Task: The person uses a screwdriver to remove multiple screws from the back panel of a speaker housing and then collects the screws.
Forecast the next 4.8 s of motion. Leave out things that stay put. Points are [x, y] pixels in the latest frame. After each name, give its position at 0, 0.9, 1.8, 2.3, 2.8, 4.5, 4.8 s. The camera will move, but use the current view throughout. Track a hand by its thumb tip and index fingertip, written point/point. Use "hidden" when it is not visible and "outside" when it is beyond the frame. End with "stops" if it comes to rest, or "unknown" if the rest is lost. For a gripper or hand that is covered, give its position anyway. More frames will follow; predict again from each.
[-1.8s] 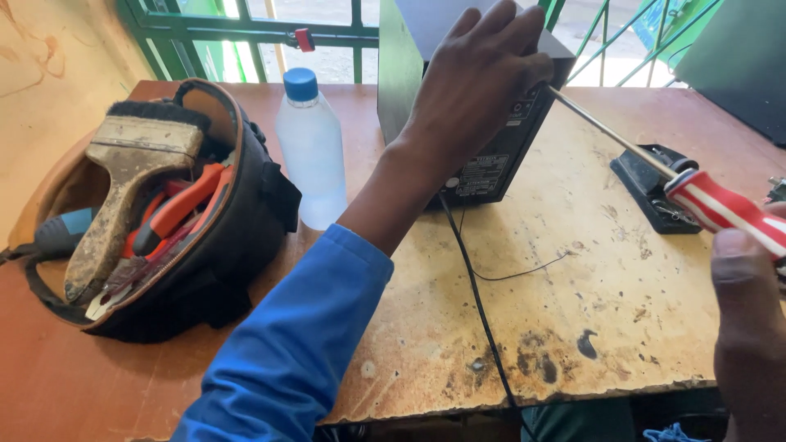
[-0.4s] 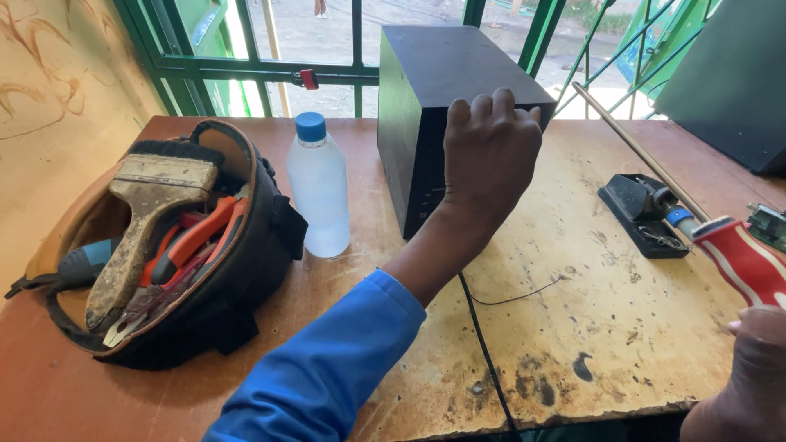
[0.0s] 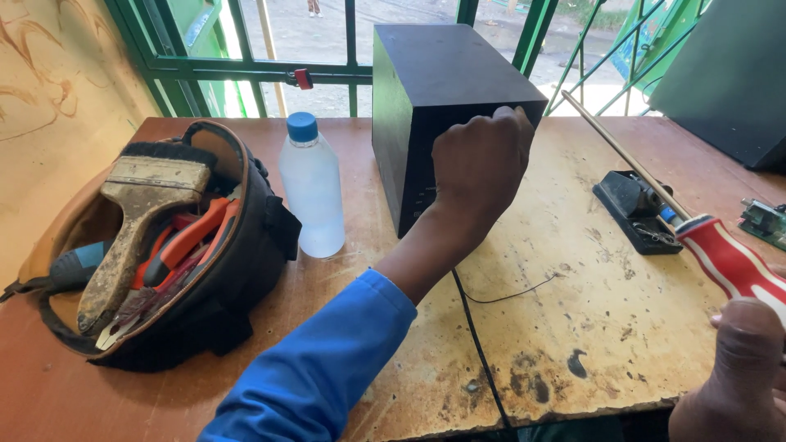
screwdriver with stars-and-stripes handle: [695, 228] [561, 232] [525, 232] [517, 230] hidden [582, 219] [577, 222]
left hand: [505, 116]/[502, 153] [430, 153]/[438, 182] [403, 128]/[414, 107] [407, 110]/[422, 104] [435, 115]/[441, 105] [442, 126]/[460, 123] [437, 119]/[461, 119]
right hand: [746, 291]/[720, 311] [583, 291]/[655, 276] [541, 295]/[625, 281] [538, 303]/[544, 304] unknown

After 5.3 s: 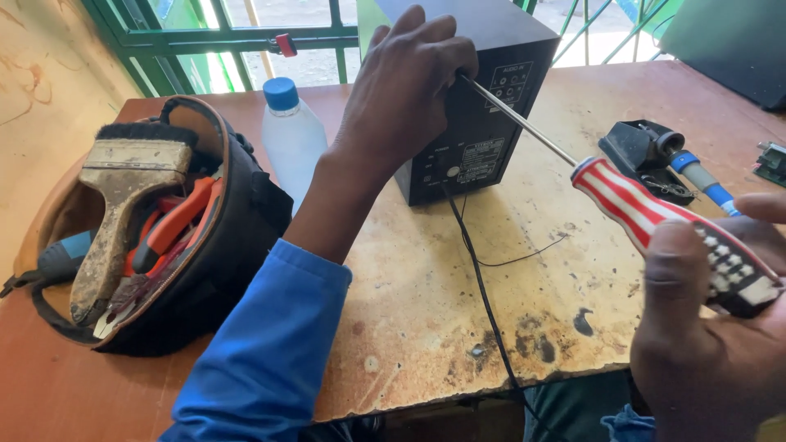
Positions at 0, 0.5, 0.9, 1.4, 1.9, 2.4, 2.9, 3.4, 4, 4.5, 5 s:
screwdriver with stars-and-stripes handle: [591, 174] [597, 174] [596, 176] [602, 177] [607, 179] [616, 221] [582, 231] [619, 254] [495, 280] [492, 278] [480, 282]
small black screw: hidden hidden hidden hidden hidden hidden [474, 271] [479, 281] [415, 263] [353, 245] [353, 245]
left hand: [431, 69]/[462, 77] [434, 76]/[472, 75] [440, 66]/[463, 77] [449, 81]/[464, 75] [462, 77]/[458, 78] [482, 65]/[466, 73] [514, 106]/[480, 124] [465, 282]/[474, 284] [380, 237]/[385, 248] [446, 199]/[447, 212] [443, 197]/[445, 201]
right hand: [664, 232]/[737, 205] [667, 225]/[732, 197] [682, 232]/[718, 209] [672, 231]/[737, 205] [688, 225]/[726, 221] [698, 259]/[708, 270] [649, 272]/[656, 280] [666, 301]/[672, 281] [513, 332]/[524, 304] [507, 329]/[516, 304] [486, 334]/[512, 304]

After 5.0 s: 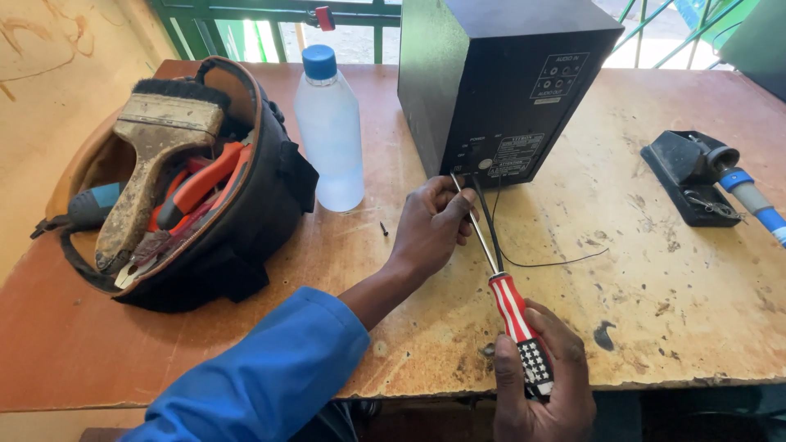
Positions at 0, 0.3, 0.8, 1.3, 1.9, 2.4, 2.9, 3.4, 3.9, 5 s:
screwdriver with stars-and-stripes handle: [501, 284] [498, 277] [490, 281] [502, 273] [505, 284] [508, 282] [515, 278] [540, 278] [564, 226] [542, 231]
left hand: [471, 191]/[472, 196] [467, 186]/[470, 192] [470, 185]/[474, 203] [478, 189]/[482, 209] [481, 201]/[486, 216] [480, 202]/[486, 209] [481, 200]/[491, 197] [455, 169]/[458, 185] [448, 168]/[465, 184] [449, 175]/[464, 186]
right hand: [501, 338]/[532, 310] [515, 330]/[533, 322] [502, 333]/[537, 312] [498, 338]/[527, 316] [495, 337]/[539, 312] [510, 346]/[561, 319] [539, 333]/[579, 318] [566, 343]/[610, 333] [579, 309]/[640, 295] [551, 313]/[609, 301]

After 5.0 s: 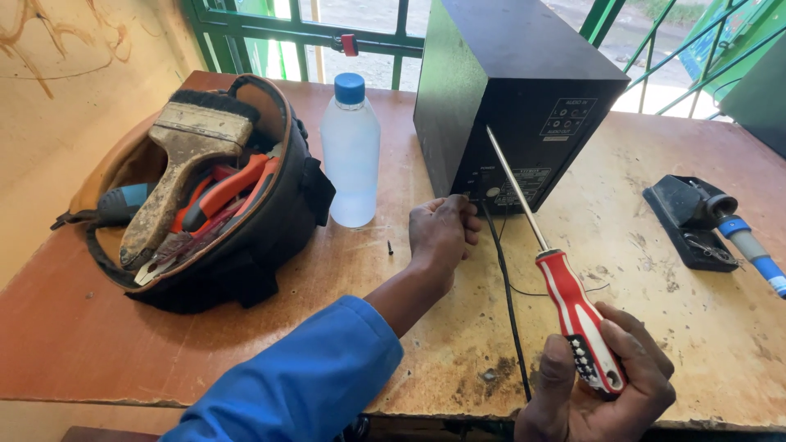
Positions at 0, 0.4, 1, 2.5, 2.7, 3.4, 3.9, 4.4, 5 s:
screwdriver with stars-and-stripes handle: [551, 262] [551, 257] [561, 256] [637, 257] [642, 255] [647, 263] [649, 260] [653, 269] [693, 299]
left hand: [460, 200]/[475, 212] [461, 207]/[480, 222] [420, 237]/[403, 237] [575, 155]/[576, 169] [568, 157]/[583, 157] [573, 159]/[583, 171] [537, 142]/[540, 143] [545, 129]/[534, 139] [532, 133]/[556, 144]
right hand: [557, 340]/[612, 332] [551, 328]/[582, 314] [569, 331]/[657, 325] [652, 330]/[770, 325] [723, 314]/[766, 310] [672, 338]/outside [708, 325]/[774, 321] [694, 329]/[780, 338] [727, 365]/outside

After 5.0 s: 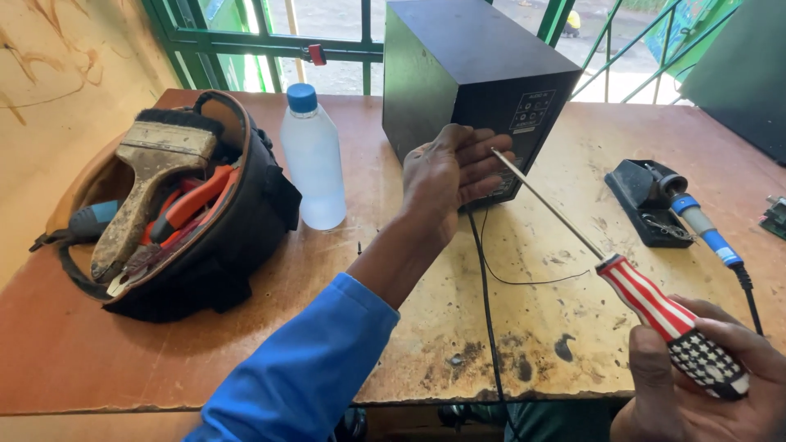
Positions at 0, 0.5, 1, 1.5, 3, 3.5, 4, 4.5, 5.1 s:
screwdriver with stars-and-stripes handle: [613, 268] [656, 250] [644, 225] [644, 225] [674, 209] [646, 218] [643, 226] [650, 224] [649, 221]
left hand: [467, 126]/[491, 135] [425, 216]/[412, 239] [392, 244]/[375, 259] [416, 227]/[390, 244] [552, 112]/[565, 117] [536, 110]/[556, 121] [538, 124]/[553, 125] [550, 115]/[568, 112] [549, 114]/[564, 119]
right hand: [641, 324]/[710, 322] [684, 291]/[740, 299] [669, 268]/[721, 269] [668, 264]/[714, 268] [739, 233]/[769, 237] [673, 265]/[749, 272] [688, 259]/[721, 281] [702, 260]/[723, 279] [687, 256]/[732, 272]

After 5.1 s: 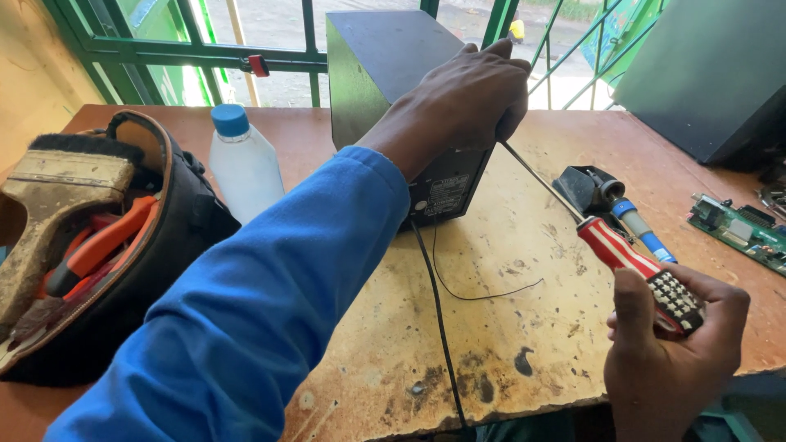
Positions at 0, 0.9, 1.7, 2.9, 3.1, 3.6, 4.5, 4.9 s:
screwdriver with stars-and-stripes handle: [592, 230] [601, 223] [613, 222] [614, 224] [616, 222] [619, 225] [558, 257] [551, 275]
left hand: [493, 125]/[507, 129] [496, 123]/[505, 130] [514, 106]/[503, 123] [486, 130]/[496, 137] [485, 133]/[495, 144] [495, 131]/[522, 108] [490, 126]/[495, 140] [482, 127]/[502, 130]
right hand: [629, 264]/[670, 276] [656, 277]/[698, 265] [656, 266]/[719, 249] [666, 266]/[663, 280] [683, 260]/[681, 274] [692, 274]/[660, 279] [628, 263]/[636, 264] [581, 301]/[606, 296]

